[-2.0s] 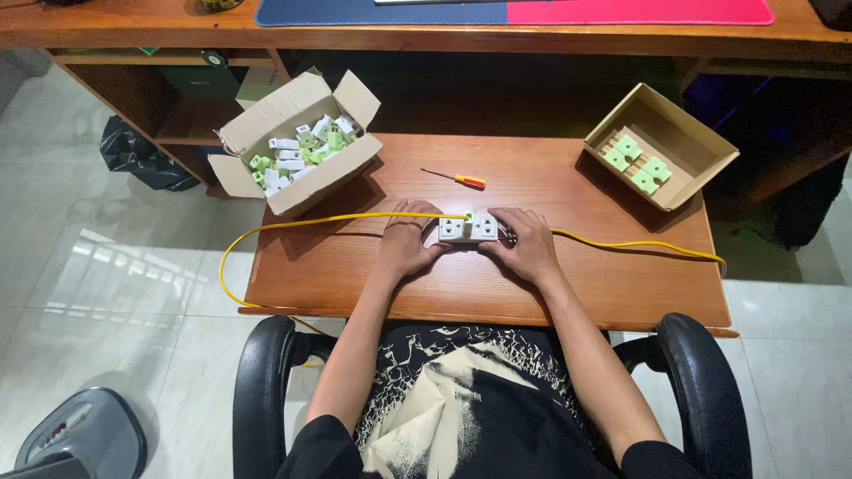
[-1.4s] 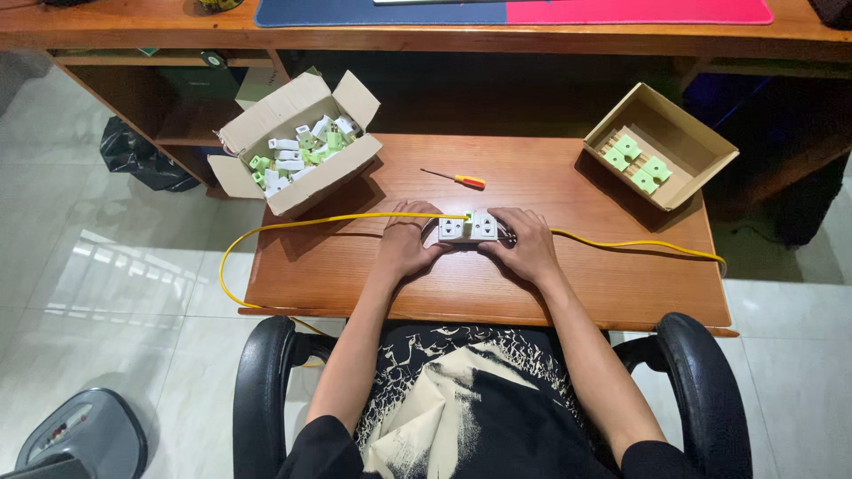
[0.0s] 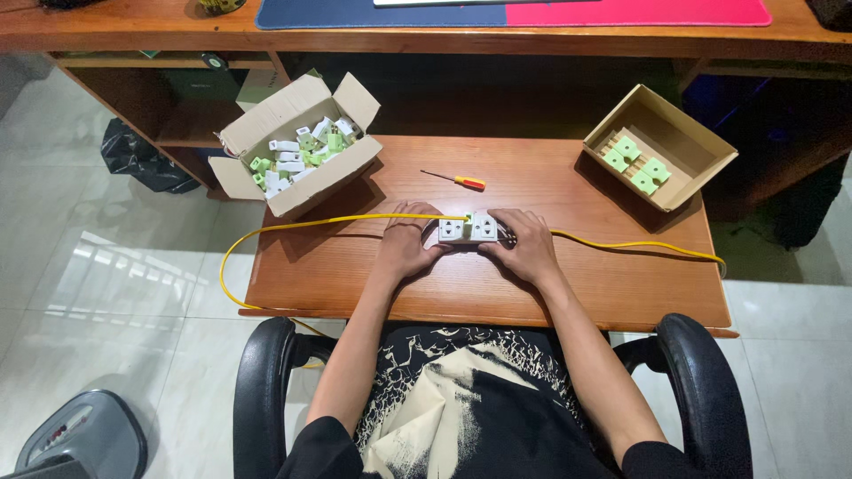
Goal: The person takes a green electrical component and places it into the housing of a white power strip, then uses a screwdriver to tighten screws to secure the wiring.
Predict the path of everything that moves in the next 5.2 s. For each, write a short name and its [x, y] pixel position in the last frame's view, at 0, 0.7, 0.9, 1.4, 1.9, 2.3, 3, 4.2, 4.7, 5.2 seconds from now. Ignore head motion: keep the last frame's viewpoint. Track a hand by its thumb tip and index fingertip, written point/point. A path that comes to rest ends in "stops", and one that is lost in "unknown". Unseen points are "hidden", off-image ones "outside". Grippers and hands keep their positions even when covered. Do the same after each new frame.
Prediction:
white power strip: [469, 229] [469, 230] [469, 229] [469, 230] [469, 229] [468, 229] [477, 229] [479, 227] [545, 192] [545, 192]
green plug body: [469, 221] [469, 221] [469, 221] [469, 221] [469, 221] [469, 221] [471, 221] [463, 203] [426, 214] [459, 224]
yellow power cable: [333, 220] [333, 220] [333, 220] [333, 220] [333, 220] [333, 220] [338, 219] [340, 213] [315, 219] [333, 222]
left hand: [443, 249]/[443, 219] [449, 246]/[444, 216] [444, 248]/[442, 219] [442, 250]/[442, 220] [442, 249]/[442, 220] [449, 249]/[444, 216] [482, 233]/[480, 212] [468, 205]/[465, 189] [411, 217]/[418, 203] [447, 229]/[452, 216]
right hand: [479, 249]/[486, 211] [480, 248]/[486, 211] [479, 248]/[486, 211] [479, 248]/[485, 211] [479, 248]/[486, 210] [480, 248]/[486, 212] [484, 248]/[486, 213] [488, 248]/[494, 212] [542, 216]/[571, 193] [467, 239]/[485, 197]

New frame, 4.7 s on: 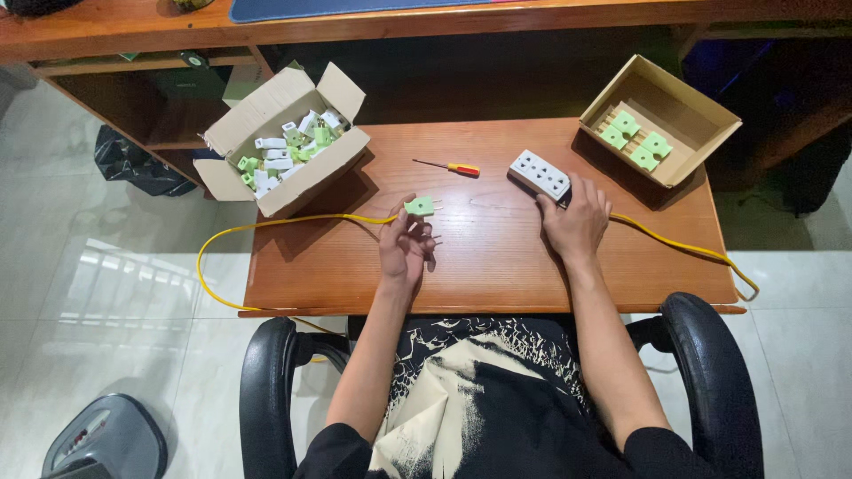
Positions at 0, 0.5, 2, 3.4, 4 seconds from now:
green plug body: [419, 206] [454, 214] [444, 190] [453, 198] [455, 199]
red and yellow screwdriver: [453, 168] [453, 168] [463, 181] [500, 208] [503, 208]
yellow power cable: [306, 218] [325, 220] [325, 223] [330, 221] [329, 218]
left hand: [404, 210]/[411, 195] [442, 220]/[447, 206] [446, 196]/[443, 186] [456, 208]/[450, 204] [457, 209]/[449, 206]
right hand: [538, 200]/[567, 175] [462, 230]/[478, 185] [469, 189]/[469, 180] [505, 197]/[503, 204] [504, 204]/[508, 202]

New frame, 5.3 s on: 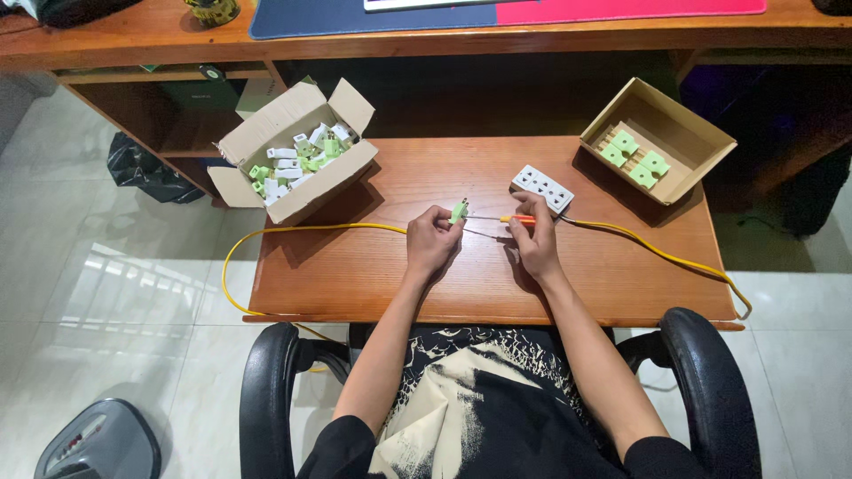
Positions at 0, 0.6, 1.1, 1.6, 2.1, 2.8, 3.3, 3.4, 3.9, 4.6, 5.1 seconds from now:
left hand: [461, 224]/[454, 218] [463, 226]/[455, 219] [462, 225]/[456, 218] [462, 226]/[456, 218] [463, 226]/[456, 219] [460, 220]/[453, 216] [462, 222]/[456, 216] [462, 223]/[456, 215] [459, 219]/[456, 202] [457, 217]/[450, 198] [450, 212]/[454, 209]
right hand: [515, 215]/[516, 195] [519, 207]/[513, 208] [509, 218]/[513, 190] [518, 204]/[506, 208] [511, 218]/[515, 187] [500, 227]/[502, 200] [508, 224]/[511, 197] [506, 226]/[513, 197] [503, 222]/[506, 206] [500, 221]/[498, 211] [495, 227]/[500, 211]

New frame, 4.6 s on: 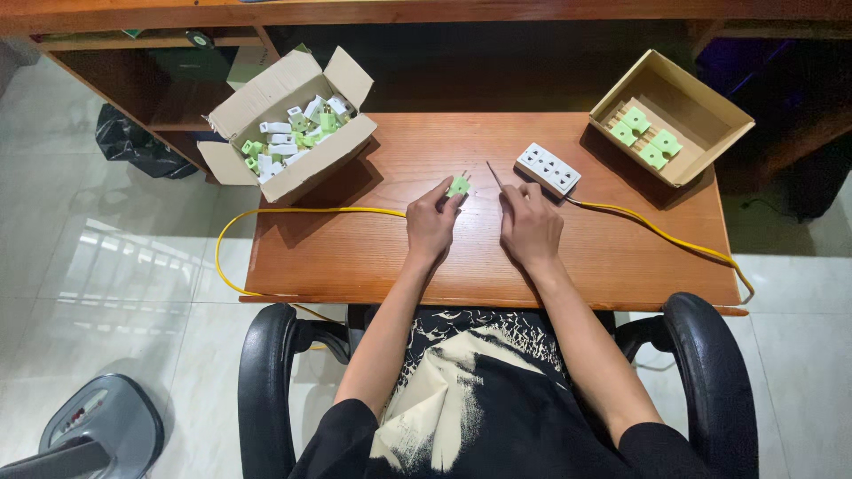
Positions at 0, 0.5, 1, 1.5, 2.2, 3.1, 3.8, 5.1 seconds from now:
green plug body: [458, 186] [455, 184] [443, 178] [465, 228] [467, 228] [472, 229] [475, 223] [485, 212]
red and yellow screwdriver: [503, 189] [507, 189] [507, 197] [507, 192] [507, 192] [507, 192] [507, 192] [524, 196]
brass plug pin: hidden hidden hidden hidden [483, 228] hidden [467, 214] [477, 224]
left hand: [459, 197]/[451, 176] [451, 191]/[455, 189] [440, 191]/[433, 164] [471, 241]/[467, 219] [464, 239]/[463, 223] [464, 233]/[466, 220] [461, 216]/[459, 213] [472, 229]/[473, 221]
right hand: [503, 201]/[501, 192] [498, 207]/[503, 191] [492, 206]/[496, 188] [466, 236]/[470, 220] [487, 211]/[493, 198] [469, 238]/[476, 220] [477, 231]/[483, 215] [528, 199]/[526, 192]

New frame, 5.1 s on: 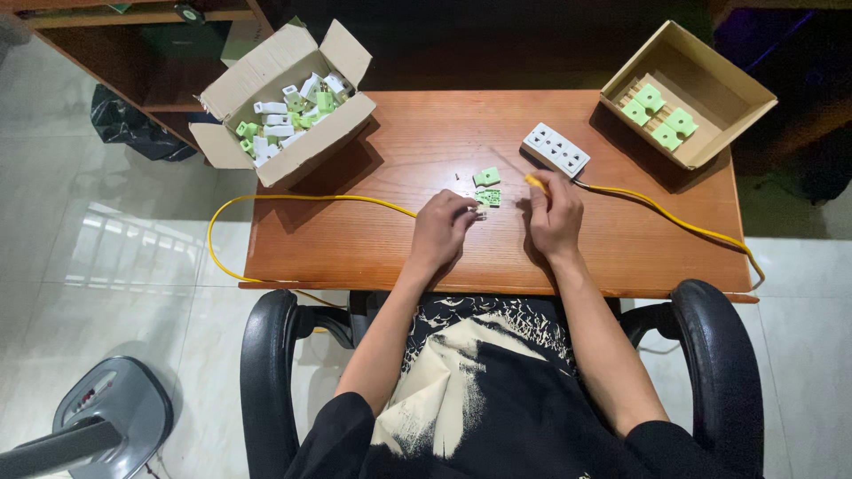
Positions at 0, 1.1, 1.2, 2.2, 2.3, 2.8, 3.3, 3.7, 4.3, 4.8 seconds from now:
red and yellow screwdriver: [530, 180] [501, 206] [502, 208] [506, 206] [506, 205] [511, 204] [512, 200] [514, 202] [514, 197] [537, 181]
brass plug pin: [481, 209] [454, 185] [455, 185] [457, 191] [457, 191] [459, 192] [459, 191] [462, 188] [461, 188] [457, 180]
left hand: [475, 215]/[476, 206] [456, 187]/[451, 176] [456, 185]/[451, 174] [461, 194]/[460, 187] [461, 192]/[459, 186] [461, 194]/[460, 187] [463, 196]/[461, 190] [465, 194]/[461, 186] [462, 186]/[461, 182] [459, 178]/[459, 177]
right hand: [534, 183]/[532, 176] [503, 210]/[499, 205] [503, 211]/[499, 206] [505, 209]/[509, 202] [504, 209]/[508, 203] [516, 199]/[508, 195] [509, 203]/[507, 186] [523, 189]/[513, 180] [526, 188]/[515, 174] [545, 181]/[541, 175]

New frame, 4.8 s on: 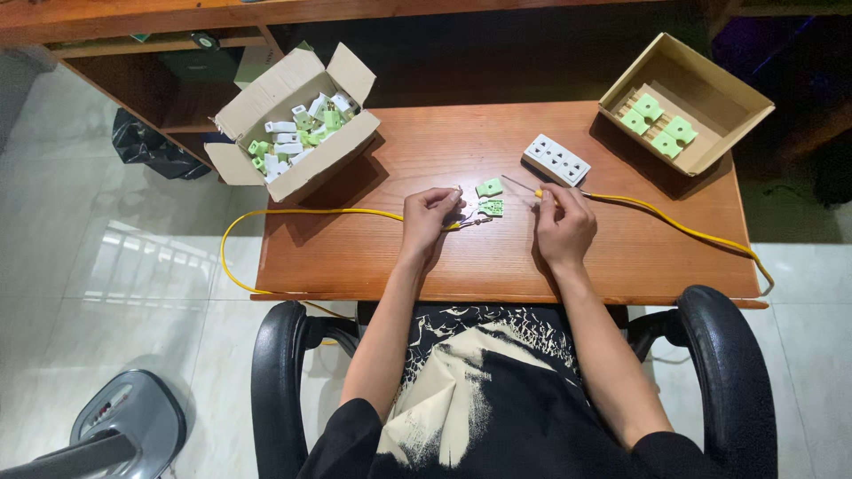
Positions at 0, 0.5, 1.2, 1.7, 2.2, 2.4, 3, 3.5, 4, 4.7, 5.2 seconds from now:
red and yellow screwdriver: [538, 193] [532, 194] [547, 191] [515, 221] [509, 218] [510, 218] [512, 219] [512, 219] [513, 218] stops
brass plug pin: [459, 193] [442, 171] [448, 176] stops
left hand: [461, 191]/[461, 190] [444, 171]/[444, 169] [475, 234]/[471, 216] [465, 200]/[466, 197] [463, 200]/[465, 190] [464, 201]/[464, 191] [467, 201]/[463, 194] [469, 202]/[466, 198] [468, 200]/[464, 198] [470, 199]/[469, 200] [472, 197]/[472, 194]
right hand: [546, 192]/[541, 186] [527, 203]/[535, 188] [558, 190]/[547, 187] [516, 219]/[509, 220] [512, 217]/[506, 216] [513, 218]/[506, 216] [510, 220]/[506, 213] [510, 221]/[506, 214] [513, 218]/[508, 212] [521, 213]/[511, 212] [509, 218]/[512, 206]

